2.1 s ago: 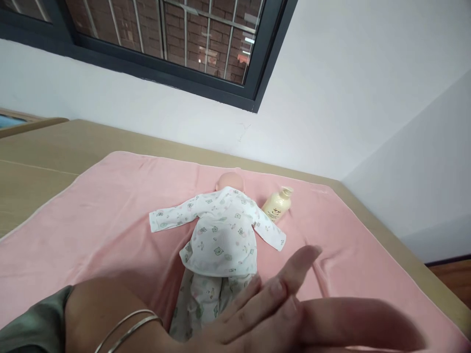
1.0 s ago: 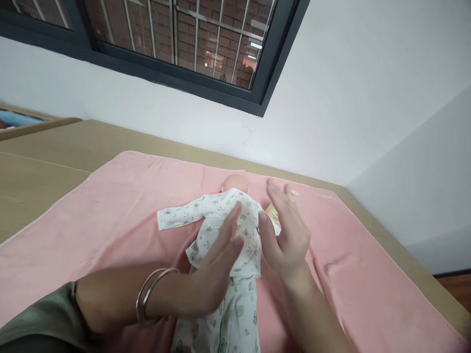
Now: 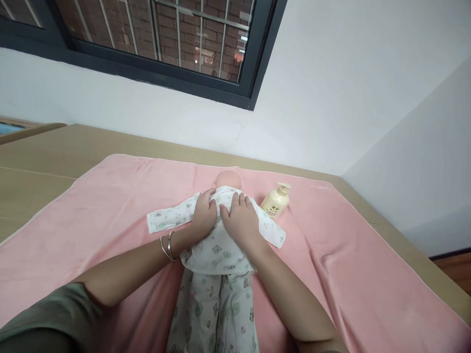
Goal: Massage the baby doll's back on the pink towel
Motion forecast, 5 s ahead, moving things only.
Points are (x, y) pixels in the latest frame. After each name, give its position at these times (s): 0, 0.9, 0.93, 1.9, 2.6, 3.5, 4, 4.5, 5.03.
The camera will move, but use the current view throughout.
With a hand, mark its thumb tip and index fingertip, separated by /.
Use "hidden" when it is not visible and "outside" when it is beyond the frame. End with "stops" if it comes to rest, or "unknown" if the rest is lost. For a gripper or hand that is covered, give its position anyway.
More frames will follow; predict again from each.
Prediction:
left hand: (213, 200)/(218, 190) (217, 200)/(224, 191) (218, 200)/(224, 191) (224, 201)/(221, 199) (224, 201)/(220, 200) (223, 203)/(220, 196) (224, 205)/(220, 197) (224, 197)/(219, 200) (222, 198)/(218, 202)
right hand: (223, 206)/(232, 193) (226, 206)/(228, 196) (227, 206)/(230, 196) (232, 205)/(235, 200) (230, 204)/(235, 196) (230, 198)/(236, 194) (231, 197)/(233, 199) (229, 203)/(231, 202) (228, 201)/(233, 198)

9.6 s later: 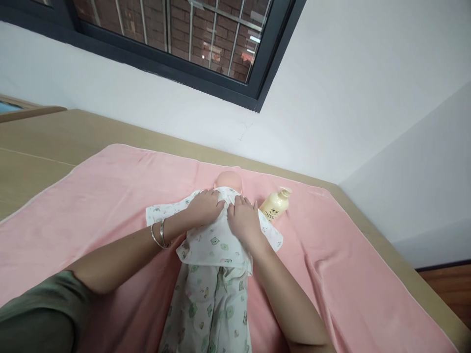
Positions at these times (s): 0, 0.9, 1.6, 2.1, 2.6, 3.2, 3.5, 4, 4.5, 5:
right hand: (232, 203)/(234, 198) (226, 208)/(231, 198) (231, 201)/(233, 196) (227, 207)/(232, 196) (234, 201)/(234, 194) (224, 204)/(226, 190) (222, 206)/(223, 193) (250, 201)/(246, 190) (281, 193)/(285, 178) (280, 188)/(277, 188)

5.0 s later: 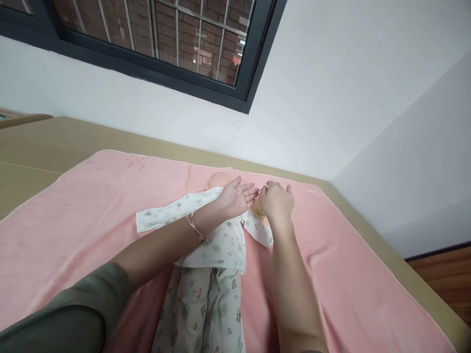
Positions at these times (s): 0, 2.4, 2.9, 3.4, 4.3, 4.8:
right hand: (268, 186)/(267, 186) (228, 286)/(248, 197) unknown

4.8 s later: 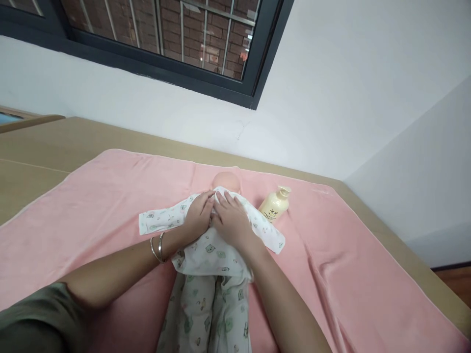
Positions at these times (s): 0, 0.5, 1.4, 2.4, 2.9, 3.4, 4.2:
left hand: (212, 198)/(218, 193) (215, 206)/(218, 192) (220, 209)/(221, 208) (218, 208)/(219, 204) (219, 204)/(218, 205) (219, 206)/(219, 207) (221, 204)/(219, 196)
right hand: (213, 213)/(211, 197) (228, 202)/(228, 197) (229, 203)/(231, 204) (230, 202)/(231, 204) (224, 208)/(226, 204) (227, 203)/(232, 198) (228, 202)/(230, 201)

